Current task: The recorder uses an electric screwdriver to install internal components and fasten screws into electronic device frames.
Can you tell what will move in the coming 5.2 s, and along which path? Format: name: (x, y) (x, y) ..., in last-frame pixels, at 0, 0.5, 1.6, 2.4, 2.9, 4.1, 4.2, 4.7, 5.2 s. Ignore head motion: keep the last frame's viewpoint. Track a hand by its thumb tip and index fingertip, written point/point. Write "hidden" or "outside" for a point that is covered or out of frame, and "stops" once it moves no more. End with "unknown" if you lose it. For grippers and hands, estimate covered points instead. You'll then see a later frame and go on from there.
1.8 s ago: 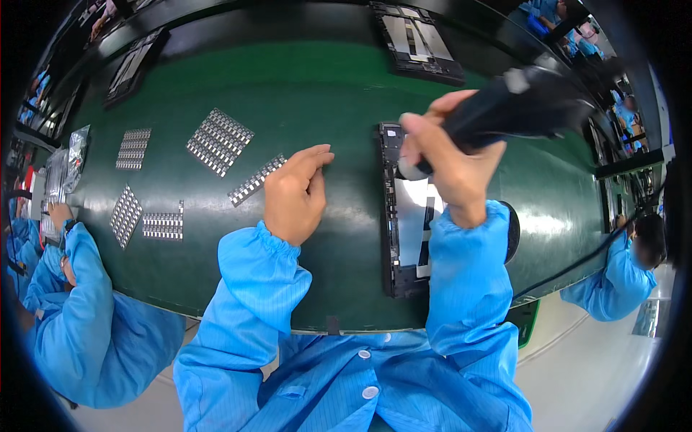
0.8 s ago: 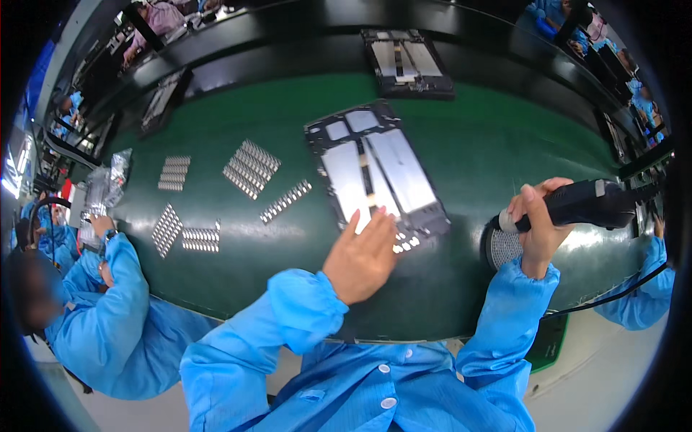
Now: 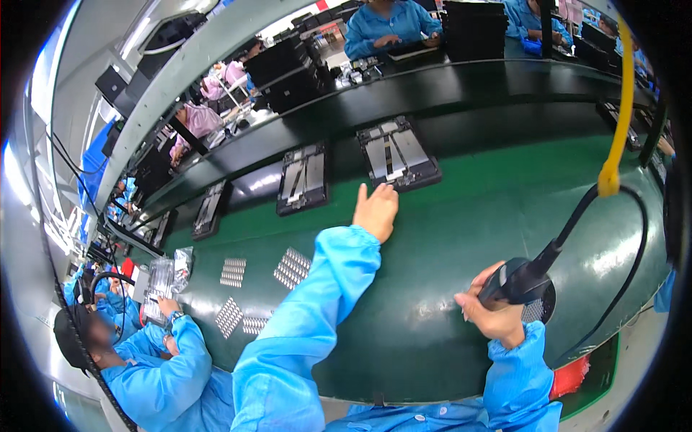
black electric screwdriver: (516, 284) (505, 280) (593, 248) (593, 253) (498, 234) (410, 226) (409, 226) (414, 225) (423, 227)
black tablet frame with silver panels: (397, 154) (385, 152) (448, 291) (440, 293) stops
left hand: (384, 213)/(392, 193) (374, 183)/(376, 165) (434, 365)/(441, 350) (397, 315)/(396, 307) (405, 279)/(401, 274) (407, 277)/(405, 275) (407, 277)/(404, 276) (394, 290)/(395, 288) (317, 314)/(307, 304)
right hand: (458, 299)/(476, 283) (476, 302)/(474, 286) (612, 265)/(570, 230) (614, 268)/(576, 225) (557, 252)/(452, 213) (431, 236)/(387, 221) (430, 236)/(387, 222) (368, 260)/(376, 239) (369, 263)/(383, 236)

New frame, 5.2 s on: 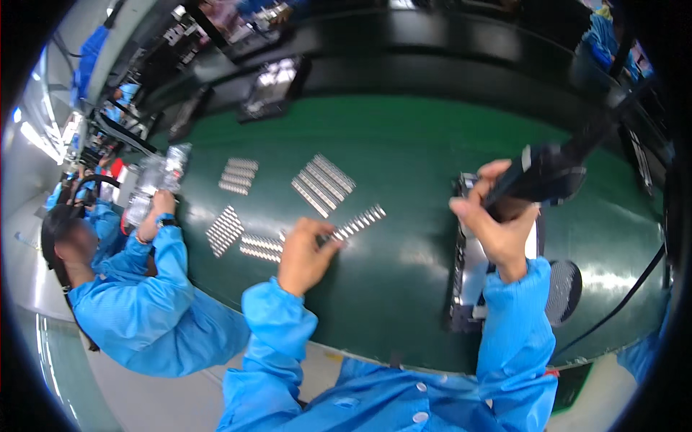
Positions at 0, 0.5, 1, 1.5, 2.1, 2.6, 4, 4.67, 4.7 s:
black electric screwdriver: (532, 181) (513, 182) (483, 156) (612, 224) (639, 271) (628, 252) (590, 216) (577, 189) (579, 190)
narrow strip of metal clips: (355, 225) (383, 247) (377, 240) (383, 220) stops
left hand: (341, 244)/(331, 230) (360, 252)/(356, 242) (343, 235)/(334, 232) (353, 284)/(339, 287) outside/(422, 423) (405, 230)/(397, 232) (444, 262)/(439, 255) (437, 250)/(432, 246) (438, 249)/(432, 245)
right hand: (454, 202)/(479, 174) (451, 195)/(471, 181) (461, 192)/(495, 181) (577, 229)/(589, 221) (609, 250)/(618, 245) (599, 234)/(607, 234) (551, 193)/(581, 176) (525, 176)/(555, 157) (524, 175)/(554, 155)

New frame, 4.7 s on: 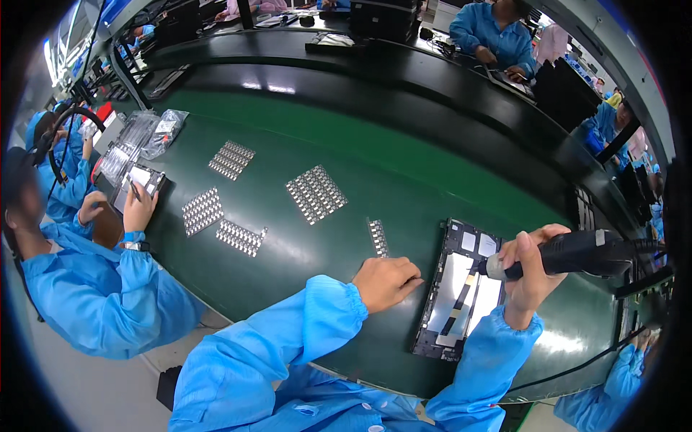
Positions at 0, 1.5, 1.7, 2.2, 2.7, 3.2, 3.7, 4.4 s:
black electric screwdriver: (562, 255) (537, 221) (525, 221) (521, 218) (522, 218) (523, 223) (526, 222) (522, 217)
left hand: (419, 283)/(415, 279) (432, 294)/(431, 287) (430, 295)/(429, 288) (433, 296)/(432, 289) (434, 294)/(432, 288) (431, 274)/(432, 267) (430, 280)/(428, 270) (427, 266)/(426, 261)
right hand: (523, 235)/(549, 225) (486, 214)/(503, 206) (470, 216)/(488, 209) (466, 215)/(484, 209) (467, 214)/(485, 206) (460, 220)/(480, 209) (469, 218)/(489, 208) (466, 213)/(481, 209)

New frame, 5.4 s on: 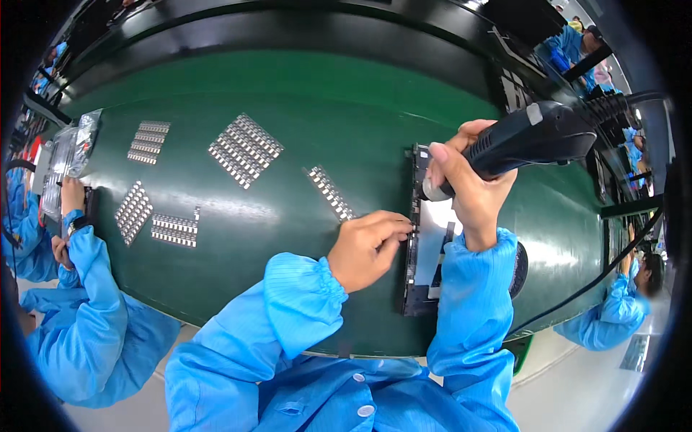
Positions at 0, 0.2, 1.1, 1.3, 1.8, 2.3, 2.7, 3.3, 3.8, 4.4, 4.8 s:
black electric screwdriver: (510, 143) (513, 149) (558, 272) (552, 270) (537, 258) (528, 248) (530, 254) (530, 258) (526, 248) (531, 243) (525, 243)
black tablet frame with silver panels: (447, 232) (447, 232) (448, 230) (434, 193) (364, 48) (351, 40) (347, 41) (334, 38) (328, 35) (321, 41) (315, 32)
left hand: (394, 233)/(410, 230) (393, 236)/(408, 232) (431, 333)/(446, 309) (424, 279)/(433, 263) (332, 82)/(339, 71) (391, 89)/(382, 72) (396, 64)/(378, 48) (367, 64)/(357, 49) (356, 64)/(348, 49) (412, 89)/(392, 67) (348, 51)/(351, 48)
right hand: (433, 148)/(458, 128) (439, 150)/(463, 137) (586, 300)/(560, 221) (576, 294)/(550, 225) (539, 279)/(520, 222) (499, 245)/(513, 216) (498, 250)/(513, 222) (489, 257)/(512, 232) (481, 246)/(506, 217) (484, 241)/(517, 207) (474, 243)/(508, 209)

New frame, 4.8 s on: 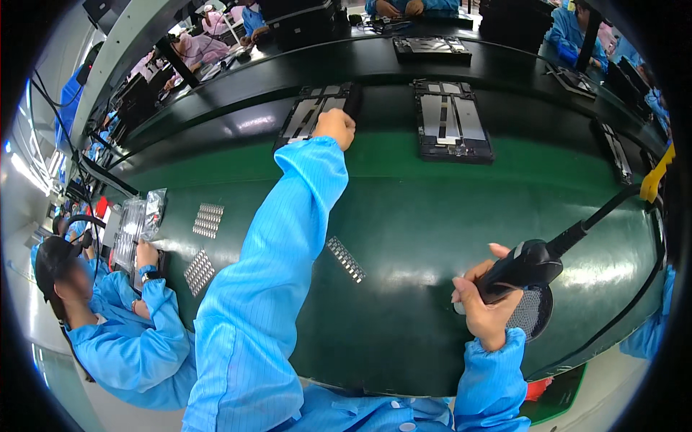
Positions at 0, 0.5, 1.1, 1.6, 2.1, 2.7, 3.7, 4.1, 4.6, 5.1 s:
black electric screwdriver: (514, 273) (517, 275) (530, 276) (527, 270) (520, 273) (523, 261) (617, 263) (611, 246) (605, 239) (599, 250)
black tablet frame with silver panels: (318, 116) (316, 112) (317, 111) (305, 121) stops
black tablet frame with silver panels: (451, 120) (451, 120) (451, 120) (451, 120) (451, 120) (440, 91) (454, 294) (469, 287) stops
left hand: (350, 125)/(352, 121) (337, 138)/(333, 132) (335, 127)/(328, 119) (342, 116)/(335, 115) (402, 126)/(411, 124) (411, 116)/(411, 104) (428, 376)/(435, 354) (435, 361)/(448, 360) (409, 307)/(411, 298) (400, 300)/(401, 288)
right hand: (457, 282)/(491, 242) (459, 285)/(492, 249) (473, 285)/(506, 250) (471, 283)/(500, 248) (477, 285)/(505, 254) (478, 279)/(501, 265) (580, 250)/(596, 243) (577, 237)/(592, 228) (572, 233)/(587, 228) (569, 240)/(584, 233)

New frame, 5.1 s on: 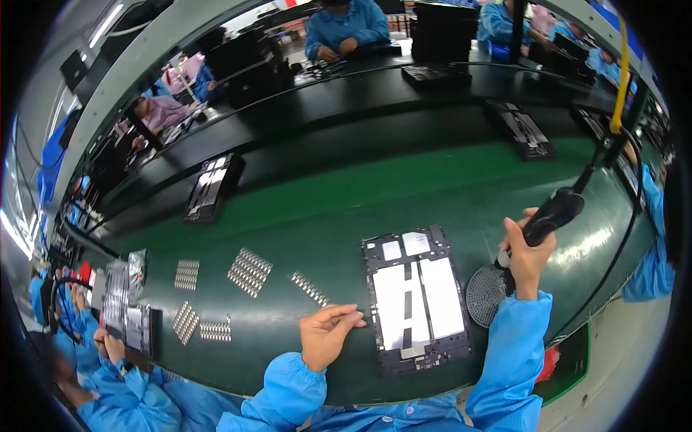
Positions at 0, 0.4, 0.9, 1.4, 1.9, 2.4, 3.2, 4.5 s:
black electric screwdriver: (546, 220) (552, 219) (453, 205) (440, 203) (443, 219) (405, 219) (397, 230) (549, 217)
left hand: (354, 317)/(353, 306) (340, 309)/(338, 303) (353, 312)/(349, 307) (350, 304)/(348, 301) (375, 282)/(373, 280) (377, 281)/(373, 280) (373, 280)/(371, 283) (364, 283)/(359, 290)
right hand: (509, 221)/(525, 210) (513, 215)/(530, 203) (394, 222)/(412, 199) (384, 227)/(403, 203) (386, 232)/(406, 207) (348, 246)/(364, 221) (339, 260)/(351, 235) (506, 221)/(524, 209)

